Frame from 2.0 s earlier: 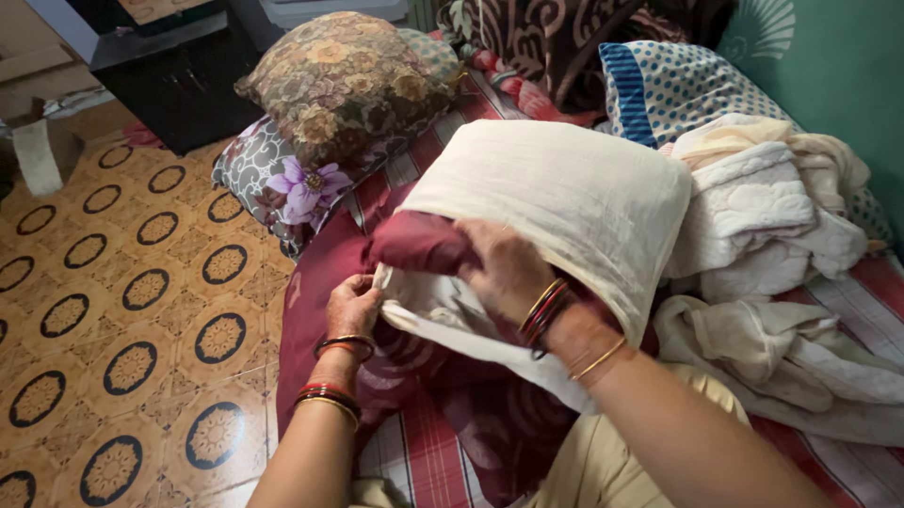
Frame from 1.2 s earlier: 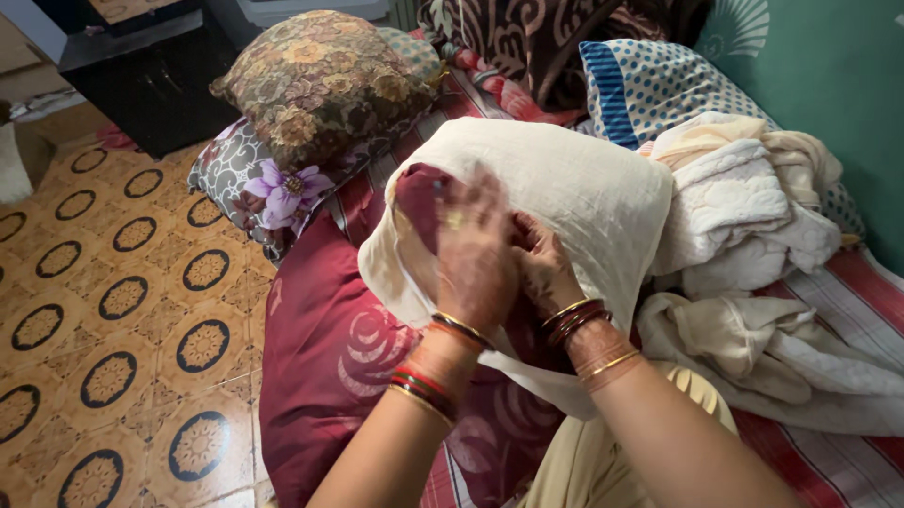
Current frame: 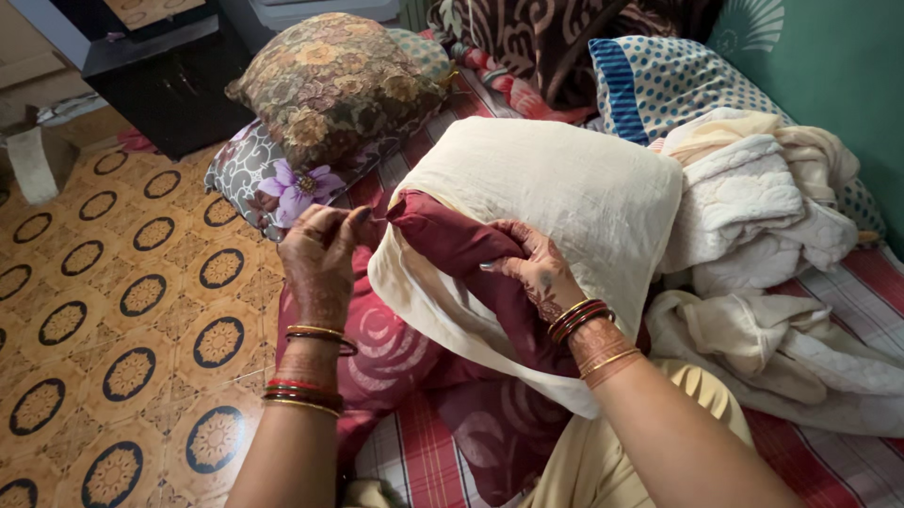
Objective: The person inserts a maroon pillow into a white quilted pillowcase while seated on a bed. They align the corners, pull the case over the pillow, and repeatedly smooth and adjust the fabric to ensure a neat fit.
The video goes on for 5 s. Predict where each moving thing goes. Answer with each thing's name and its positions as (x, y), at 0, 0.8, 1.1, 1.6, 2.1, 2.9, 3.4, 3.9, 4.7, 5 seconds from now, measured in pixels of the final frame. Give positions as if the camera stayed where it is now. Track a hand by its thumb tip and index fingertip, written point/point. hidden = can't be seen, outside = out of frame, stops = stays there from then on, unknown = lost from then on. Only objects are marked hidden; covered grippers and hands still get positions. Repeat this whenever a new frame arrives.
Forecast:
maroon pillow: (469, 254) (502, 285) (513, 291) (512, 289) (505, 287) (454, 267) (471, 258) (482, 257) (517, 272) (519, 269)
white quilted pillowcase: (554, 195) (544, 204) (551, 206) (549, 202) (545, 203) (539, 201) (537, 184) (527, 178) stops
left hand: (360, 212)/(359, 218) (313, 258)/(326, 258) (320, 248)/(331, 247) (365, 296)/(360, 293) (328, 303)/(331, 312) (359, 283)/(360, 293) (363, 281)/(366, 285) (425, 283)/(402, 243) (452, 294)/(464, 259) (452, 296)/(464, 258)
right hand: (496, 265)/(487, 231) (363, 280)/(358, 261) (390, 276)/(389, 261) (398, 286)/(396, 269) (398, 289)/(395, 274) (454, 333)/(433, 263) (527, 304)/(518, 252) (519, 292)/(522, 240) (613, 335)/(584, 250) (628, 318)/(606, 245)

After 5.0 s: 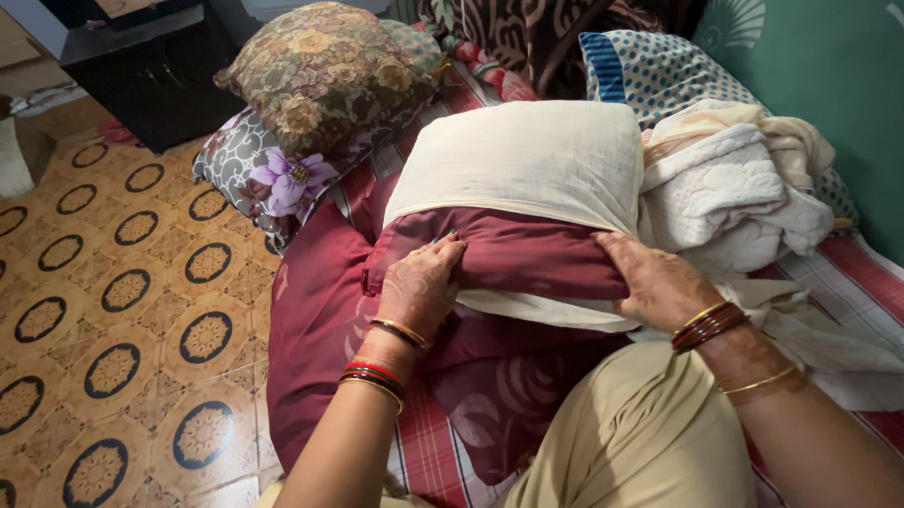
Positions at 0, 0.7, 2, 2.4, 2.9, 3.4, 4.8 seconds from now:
maroon pillow: (516, 254) (515, 255) (495, 264) (492, 269) (475, 274) (479, 272) (489, 293)
left hand: (449, 280)/(461, 243) (493, 273)/(499, 225) (469, 280)/(478, 236) (475, 294)/(480, 238) (426, 224)/(429, 214) (441, 234)/(435, 208) (459, 257)/(449, 210)
right hand: (621, 301)/(599, 230) (584, 309)/(565, 233) (505, 210)/(501, 203) (503, 245)/(497, 233) (488, 256)/(497, 240) (494, 249)/(503, 234) (483, 265)/(490, 250)

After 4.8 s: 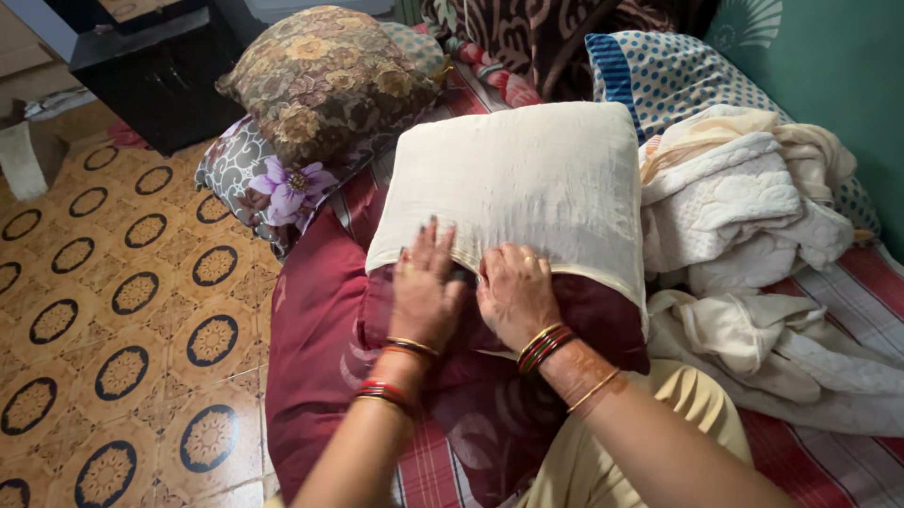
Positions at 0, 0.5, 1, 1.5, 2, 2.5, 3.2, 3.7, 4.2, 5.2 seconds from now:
maroon pillow: (487, 313) (505, 317) (511, 315) (500, 326) (511, 316) (503, 330) (510, 312) (515, 286) (488, 198) hidden
white quilted pillowcase: (516, 193) (515, 189) (507, 193) (511, 192) (505, 194) (513, 195) (508, 196) (506, 184) (486, 34) (467, 217)
left hand: (457, 275)/(446, 227) (475, 286)/(448, 241) (476, 289)/(447, 244) (473, 290)/(447, 244) (473, 291)/(446, 246) (472, 292)/(446, 248) (473, 294)/(443, 248) (488, 340)/(458, 242) (526, 256)/(517, 229) (431, 261)/(409, 215)
right hand: (480, 285)/(488, 270) (472, 245)/(472, 200) (595, 217)/(632, 182) (474, 261)/(475, 211) (587, 237)/(607, 194) (480, 268)/(471, 219) (605, 255)/(636, 248) (611, 233)/(614, 203) (456, 94)/(478, 32) (439, 259)/(431, 219)

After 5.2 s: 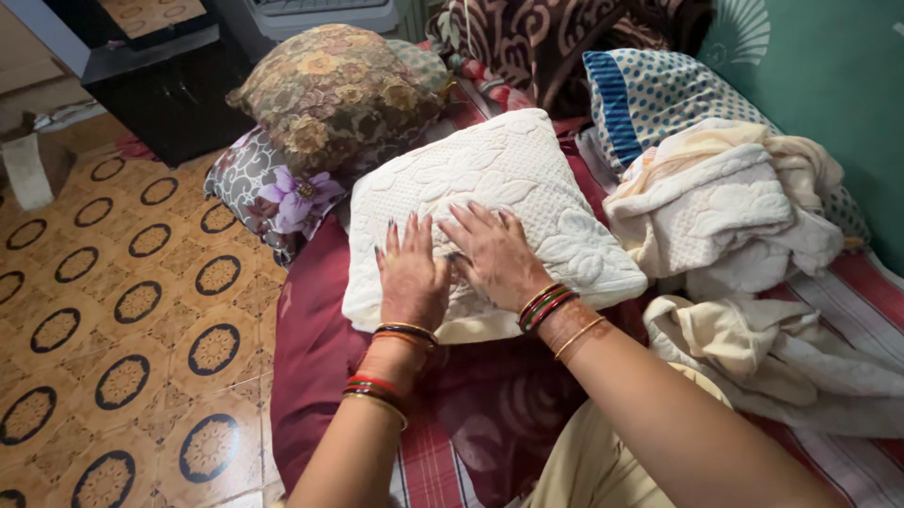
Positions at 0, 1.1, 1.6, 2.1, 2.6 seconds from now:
maroon pillow: hidden hidden hidden (496, 360) (495, 323)
left hand: (444, 261)/(424, 217) (456, 291)/(429, 253) (454, 294)/(427, 255) (470, 346)/(473, 284) (469, 306)/(451, 285)
right hand: (453, 258)/(446, 220) (477, 269)/(470, 223) (572, 242)/(582, 206) (498, 338)/(493, 272) (529, 292)/(518, 260)

